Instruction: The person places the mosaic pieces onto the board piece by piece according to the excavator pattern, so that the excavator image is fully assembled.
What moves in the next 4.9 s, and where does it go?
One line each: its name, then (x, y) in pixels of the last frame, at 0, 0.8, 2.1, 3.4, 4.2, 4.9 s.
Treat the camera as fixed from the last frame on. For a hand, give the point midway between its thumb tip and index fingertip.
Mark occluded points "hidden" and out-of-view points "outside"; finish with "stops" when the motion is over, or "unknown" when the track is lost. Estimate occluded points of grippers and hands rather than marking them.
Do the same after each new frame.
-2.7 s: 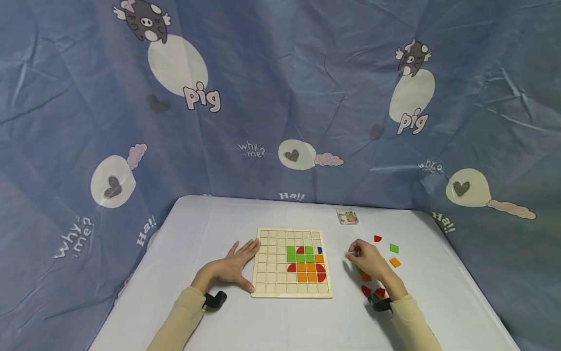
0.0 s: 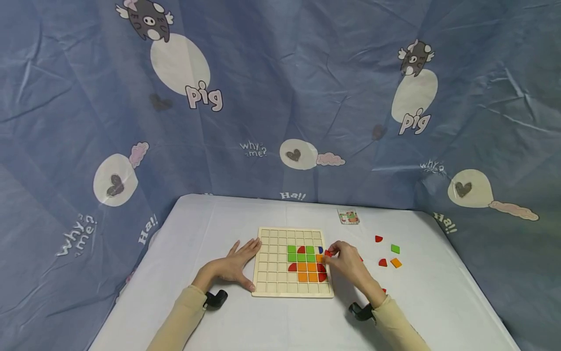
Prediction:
red quarter-circle tile: (329, 253) (292, 276) stops
red quarter-circle tile: (383, 262) (383, 262) (383, 262) (382, 262) (334, 244) (293, 240)
right hand: (321, 256) (285, 277) (329, 258) (375, 265) (328, 246) (287, 241)

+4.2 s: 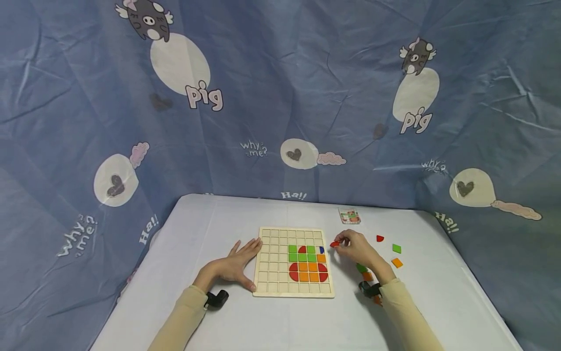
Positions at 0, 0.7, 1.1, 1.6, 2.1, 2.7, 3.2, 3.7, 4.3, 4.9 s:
red quarter-circle tile: (335, 244) (294, 240) stops
orange square tile: (397, 263) (397, 263) (397, 263) (397, 263) (397, 263) (397, 263) (397, 261) (389, 257) (335, 239) (301, 241)
right hand: (329, 245) (288, 241) (286, 241) (287, 241) (315, 240) (385, 258) (394, 265) (382, 260) (329, 241) (297, 242)

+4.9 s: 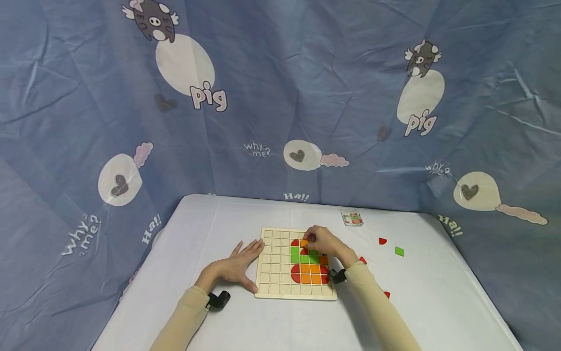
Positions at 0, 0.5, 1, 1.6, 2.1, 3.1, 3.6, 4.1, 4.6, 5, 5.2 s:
red quarter-circle tile: (363, 260) (363, 260) (363, 260) (363, 260) (363, 262) (363, 253) (362, 252) (353, 250) (321, 240) (313, 241) (312, 241)
right hand: (299, 243) (298, 243) (307, 239) (350, 258) (356, 261) (355, 253) (355, 254) (346, 252) (314, 244) (306, 243) (306, 244)

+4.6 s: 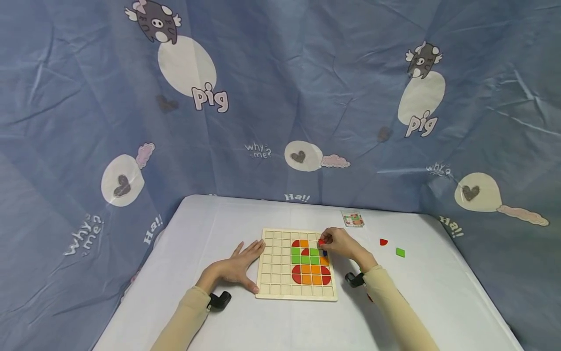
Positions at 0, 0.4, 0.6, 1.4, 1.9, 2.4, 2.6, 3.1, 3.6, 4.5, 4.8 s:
orange square tile: (371, 280) (371, 280) (371, 280) (371, 280) (371, 280) (371, 280) (372, 279) (376, 276) (370, 268) (291, 250) (286, 251)
right hand: (315, 245) (307, 244) (307, 244) (308, 243) (345, 256) (365, 278) (365, 280) (370, 278) (363, 271) (285, 252) (280, 252)

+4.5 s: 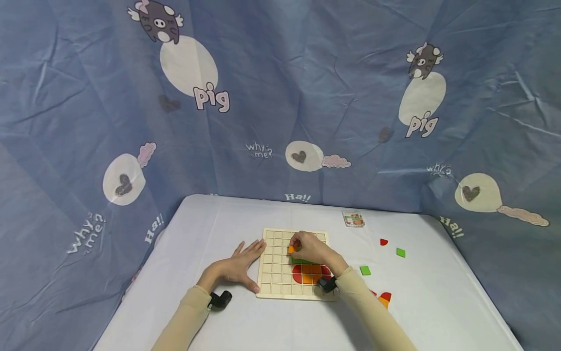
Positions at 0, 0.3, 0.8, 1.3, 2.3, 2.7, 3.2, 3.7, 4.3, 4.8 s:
green square tile: (401, 253) (401, 253) (401, 253) (401, 253) (401, 252) (402, 252) (395, 253) (350, 246) (285, 248) (278, 249)
right hand: (286, 252) (281, 252) (280, 251) (281, 250) (383, 249) (394, 253) (388, 255) (343, 247) (280, 250) (272, 250)

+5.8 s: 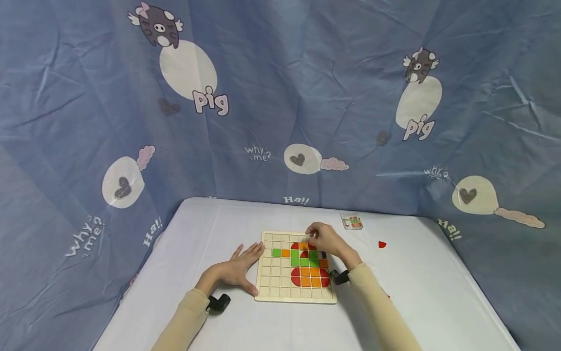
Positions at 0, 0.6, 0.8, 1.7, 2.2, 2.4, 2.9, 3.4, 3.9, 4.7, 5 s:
red quarter-circle tile: (382, 245) (382, 245) (382, 244) (380, 249) (379, 250) (377, 250) (344, 243) (283, 250) (268, 253) stops
right hand: (302, 238) (370, 243) (374, 246) (375, 245) (373, 251) (372, 252) (338, 245) (279, 251) (263, 253) (262, 253) (272, 250)

